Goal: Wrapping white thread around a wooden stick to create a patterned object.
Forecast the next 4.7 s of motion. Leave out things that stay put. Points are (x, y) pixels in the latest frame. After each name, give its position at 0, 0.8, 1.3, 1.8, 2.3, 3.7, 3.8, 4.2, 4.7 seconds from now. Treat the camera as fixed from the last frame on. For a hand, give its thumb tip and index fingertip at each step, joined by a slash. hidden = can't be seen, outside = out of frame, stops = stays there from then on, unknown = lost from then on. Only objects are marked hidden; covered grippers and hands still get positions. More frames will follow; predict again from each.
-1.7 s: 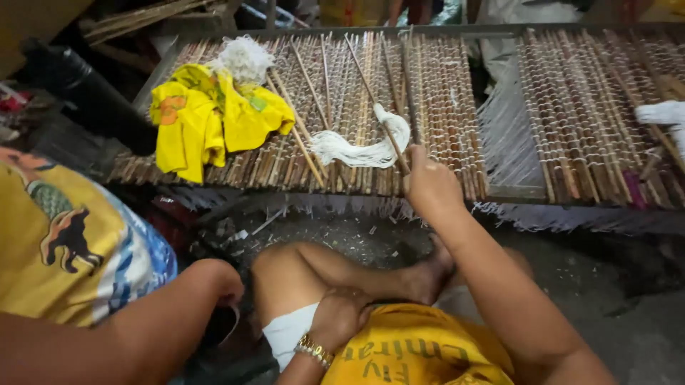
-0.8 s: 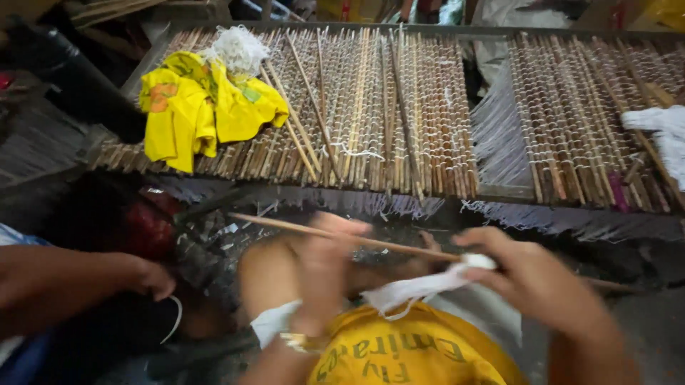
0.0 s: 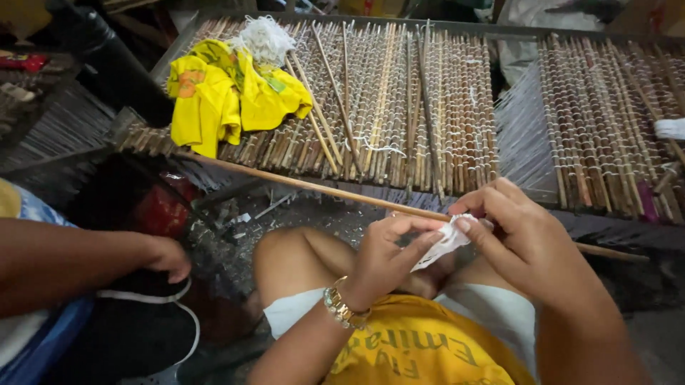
long wooden stick: (412, 211) (404, 204) (413, 208) (413, 205) (418, 204) (422, 207) (435, 208) (449, 208) (419, 199)
bundle of white thread: (447, 240) (445, 240) (446, 249) (452, 242) (449, 254) (439, 255) (438, 255) (461, 246) (436, 256)
left hand: (437, 233)/(443, 227) (435, 229)/(437, 234) (432, 232)/(434, 224) (437, 231)/(441, 228) (397, 212)/(418, 214) (406, 212)/(418, 216) (402, 212)/(408, 201) (362, 195)/(377, 192) (383, 191)/(389, 214)
right hand: (462, 219)/(452, 219) (475, 214)/(451, 210) (458, 225)/(466, 220) (473, 213)/(466, 224) (458, 220)/(470, 220) (457, 225)/(467, 217) (463, 224)/(473, 214) (483, 220)/(492, 218) (462, 220)/(461, 215)

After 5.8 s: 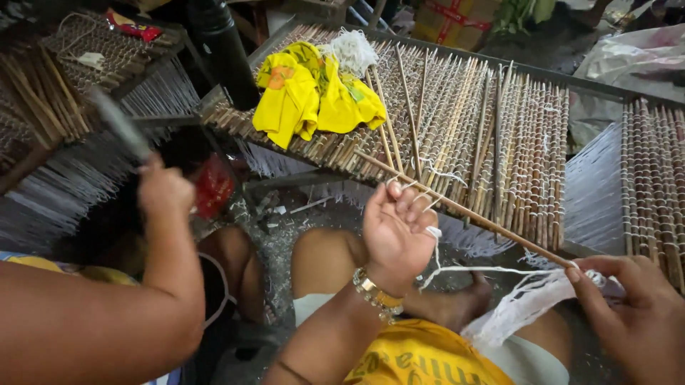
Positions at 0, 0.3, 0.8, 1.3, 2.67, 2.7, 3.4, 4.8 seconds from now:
long wooden stick: (535, 249) (573, 239) (572, 228) (508, 232) (492, 238) (492, 236) (481, 238) (485, 236)
bundle of white thread: (530, 302) (554, 287) (562, 298) (524, 272) (521, 279) (520, 279) (514, 282) (512, 283)
left hand: (386, 184)/(393, 198) (374, 196)/(387, 223) (441, 259)/(428, 268) (517, 255)/(521, 257) (513, 262)/(514, 266) (510, 260)/(511, 265) (504, 267)/(509, 263) (503, 267)/(509, 263)
right hand: (577, 271)/(581, 265) (621, 260)/(622, 262) (606, 249)/(610, 240) (548, 258)/(547, 253) (550, 258)/(544, 263) (547, 259)/(544, 265) (521, 265)/(527, 262) (511, 266)/(515, 263)

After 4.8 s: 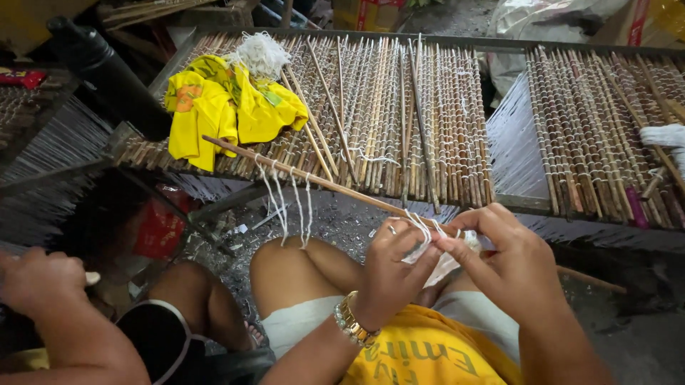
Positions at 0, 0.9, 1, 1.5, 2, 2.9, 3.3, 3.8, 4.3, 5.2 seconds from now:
long wooden stick: (414, 217) (441, 222) (443, 223) (445, 220) (438, 215) (430, 199) (483, 146) (453, 208) (441, 176) (366, 214)
bundle of white thread: (447, 257) (446, 265) (445, 268) (442, 265) (438, 268) (446, 247) (479, 247) (465, 238) (455, 239) (442, 263)
left hand: (434, 244)/(440, 238) (417, 232)/(421, 226) (411, 235)/(412, 236) (396, 219)/(387, 214) (372, 209)/(380, 209) (334, 183)/(347, 199) (333, 236)/(343, 250) (446, 233)/(452, 216) (366, 277)/(364, 280) (445, 247)/(449, 244)
right hand: (443, 240)/(449, 235) (471, 235)/(462, 228) (483, 237)/(457, 220) (471, 233)/(456, 221) (467, 229)/(452, 216) (471, 212)/(459, 201) (530, 163)/(523, 150) (472, 223)/(461, 210) (486, 195)/(476, 185) (467, 231)/(450, 226)

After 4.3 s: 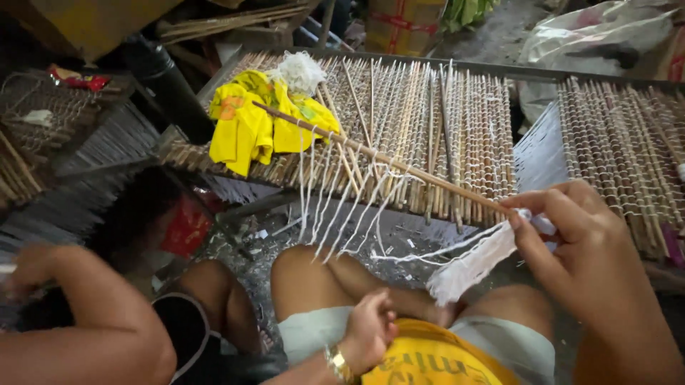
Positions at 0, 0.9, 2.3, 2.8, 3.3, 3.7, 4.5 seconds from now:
long wooden stick: (471, 196) (394, 227) (400, 228) (395, 216) (410, 214) (398, 211) (399, 206)
bundle of white thread: (482, 259) (467, 282) (461, 288) (461, 284) (474, 270) (462, 277) (468, 284)
left hand: (384, 292)/(382, 295) (472, 266)/(475, 263) (426, 246)/(440, 246) (435, 252)/(433, 243) (469, 277)/(451, 298) (444, 234)/(459, 227) (455, 253)/(459, 249)
right hand: (516, 218)/(506, 207) (495, 252)/(477, 246) (483, 266)/(487, 259) (494, 253)/(485, 253) (488, 254)/(483, 251) (488, 248)/(495, 257) (494, 247)/(502, 259)

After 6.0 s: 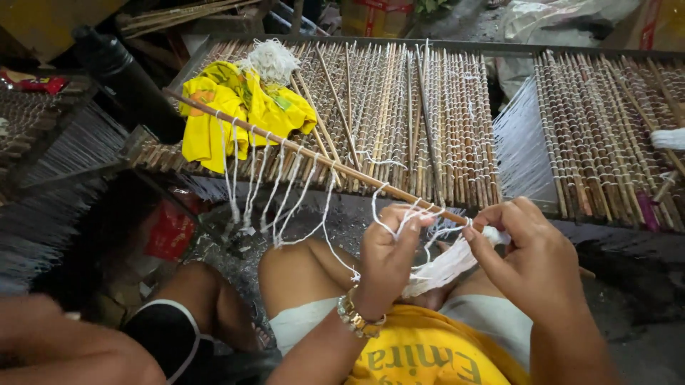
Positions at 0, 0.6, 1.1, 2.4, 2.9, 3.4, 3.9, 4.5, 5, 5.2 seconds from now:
long wooden stick: (385, 188) (405, 194) (395, 196) (457, 155) (440, 164) (400, 197) (381, 194) (379, 186) (380, 187) (372, 180)
bundle of white thread: (449, 262) (460, 260) (452, 260) (480, 241) (472, 230) (456, 256) (459, 249) (449, 259) (452, 253) (458, 254)
left hand: (416, 219)/(431, 218) (386, 211)/(376, 191) (400, 211)/(392, 207) (343, 223)/(355, 249) (421, 197)/(439, 182) (409, 200)/(429, 187) (453, 237)/(461, 231) (420, 211)/(435, 218) (440, 221)/(436, 200) (456, 232)/(458, 224)
right hand: (473, 232)/(480, 232) (492, 226)/(501, 231) (486, 228)/(491, 230) (525, 180)/(533, 177) (504, 187)/(507, 182) (503, 222)/(490, 209) (474, 232)/(482, 220) (485, 228)/(484, 221) (498, 228)/(480, 219) (478, 227)/(477, 224)

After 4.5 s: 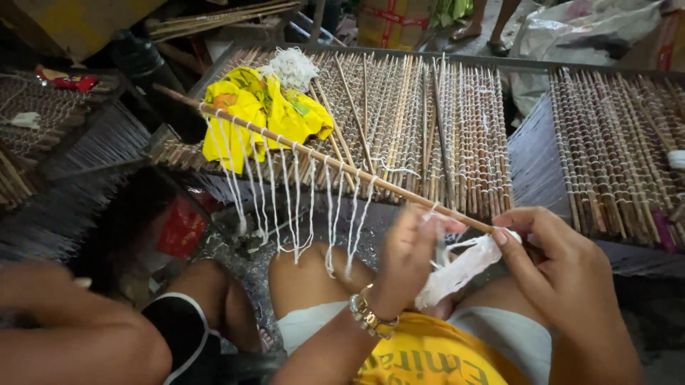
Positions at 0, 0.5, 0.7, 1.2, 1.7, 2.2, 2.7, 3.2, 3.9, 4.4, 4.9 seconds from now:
long wooden stick: (396, 190) (397, 191) (389, 185) (405, 184) (404, 187) (397, 182) (425, 175) (439, 157) (401, 185) (384, 177) (382, 178)
bundle of white thread: (462, 266) (466, 260) (472, 262) (471, 264) (463, 267) (464, 251) (467, 243) (480, 230) (468, 257) (466, 254) (472, 264)
left hand: (436, 217)/(450, 224) (455, 227)/(452, 207) (471, 240)/(473, 231) (434, 220)/(432, 210) (416, 204)/(407, 198) (394, 189)/(397, 206) (376, 185)/(390, 210) (422, 257)/(430, 266) (421, 193)/(452, 187) (447, 216)/(458, 225) (465, 226)/(470, 224)
right hand: (501, 237)/(500, 230) (513, 238)/(496, 228) (493, 236)/(493, 233) (499, 231)/(505, 227) (503, 232)/(486, 211) (488, 228)/(470, 208) (505, 208)/(496, 196) (517, 184)/(509, 174) (517, 229)/(505, 212) (512, 228)/(506, 214) (501, 224)/(512, 232)

